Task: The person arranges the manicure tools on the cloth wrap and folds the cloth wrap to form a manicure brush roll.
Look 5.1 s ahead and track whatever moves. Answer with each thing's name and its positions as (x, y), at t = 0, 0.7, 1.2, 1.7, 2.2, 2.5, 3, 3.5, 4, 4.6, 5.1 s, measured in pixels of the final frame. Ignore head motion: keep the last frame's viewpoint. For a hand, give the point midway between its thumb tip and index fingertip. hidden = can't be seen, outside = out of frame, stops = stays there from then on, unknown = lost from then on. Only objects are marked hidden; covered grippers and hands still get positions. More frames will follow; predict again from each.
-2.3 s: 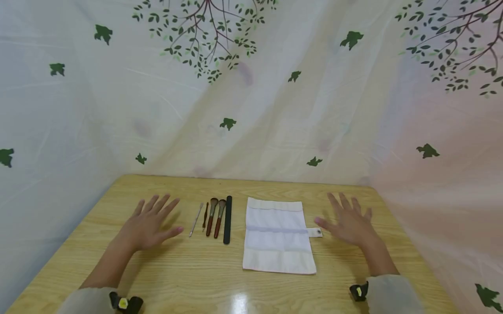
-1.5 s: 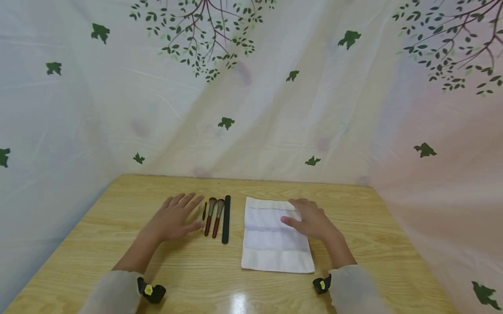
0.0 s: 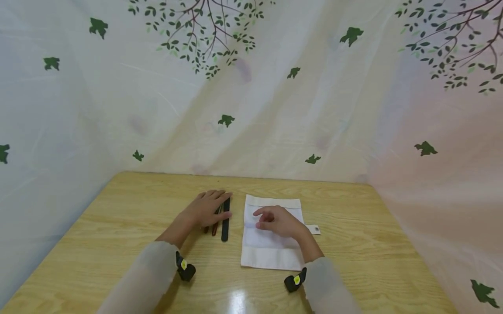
black nail file: (226, 219) (226, 219) (226, 219) (226, 218) (225, 218) (226, 216) (227, 211) (227, 210) (231, 205) (243, 198) (247, 192)

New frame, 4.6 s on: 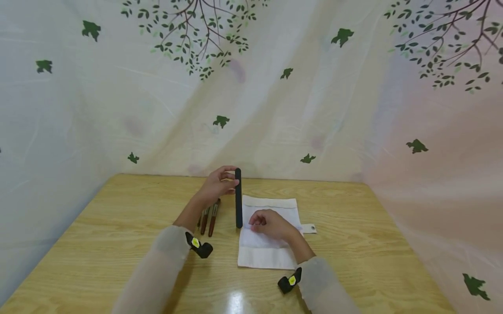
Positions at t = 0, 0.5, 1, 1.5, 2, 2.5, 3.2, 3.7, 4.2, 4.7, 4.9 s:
black nail file: (238, 198) (243, 192) (244, 197) (244, 203) (246, 208) (246, 212) (246, 214) (246, 215) (246, 220) (247, 223) (247, 225)
left hand: (239, 175) (242, 172) (244, 175) (244, 180) (247, 187) (248, 191) (247, 193) (247, 193) (248, 195) (247, 198) (247, 200)

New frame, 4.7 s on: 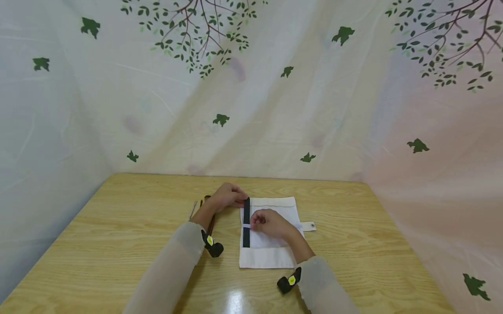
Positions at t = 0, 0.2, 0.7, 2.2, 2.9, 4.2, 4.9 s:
left hand: (247, 197) (247, 199) (247, 204) (247, 205) (248, 201) (221, 197) (222, 208)
right hand: (254, 226) (254, 226) (254, 226) (262, 226) stops

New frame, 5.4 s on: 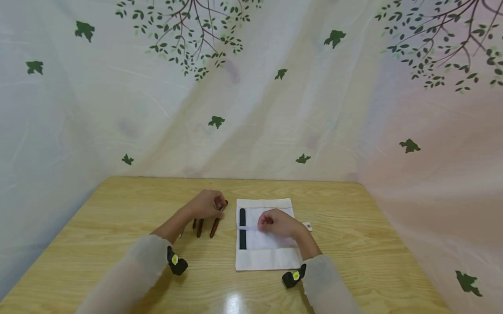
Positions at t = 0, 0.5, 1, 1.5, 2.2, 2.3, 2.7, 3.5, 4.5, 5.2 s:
brush with red-brown handle: (219, 218) (221, 217) (231, 205) (245, 199) (251, 203) (251, 205) (253, 210) (254, 215) (254, 228) (255, 232)
left hand: (226, 211) (229, 207) (238, 192) (246, 184) (252, 189) (252, 191) (254, 195) (256, 202) (256, 212) (255, 216)

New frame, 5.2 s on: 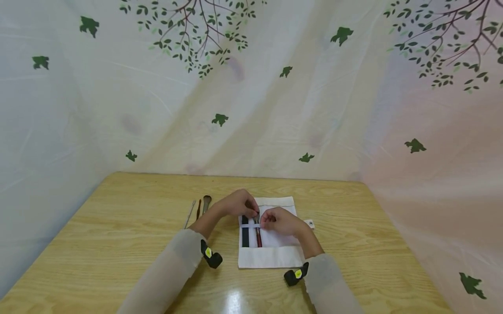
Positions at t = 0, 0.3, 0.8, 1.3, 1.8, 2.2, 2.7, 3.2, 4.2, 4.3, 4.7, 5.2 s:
left hand: (258, 214) (258, 216) (258, 217) (258, 217) (258, 216) (257, 216) (258, 216) (257, 216) (242, 198) (237, 196) (218, 195) (209, 208)

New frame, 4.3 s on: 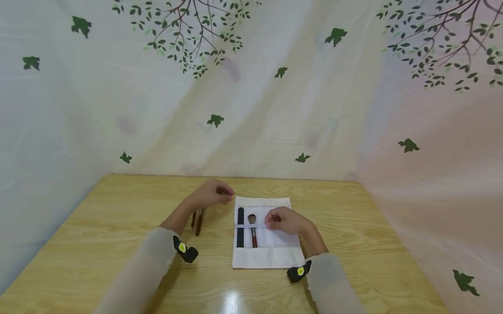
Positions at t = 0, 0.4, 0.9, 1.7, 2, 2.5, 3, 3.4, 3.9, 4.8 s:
brush with red-brown handle: (200, 216) (200, 216) (201, 216) (209, 216) (212, 212) (224, 203) (241, 200) (254, 200) (260, 202) (262, 210)
left hand: (233, 197) (214, 196) (205, 209) (215, 210) (218, 206) (228, 196) (242, 194) (253, 190) (259, 190) (262, 197)

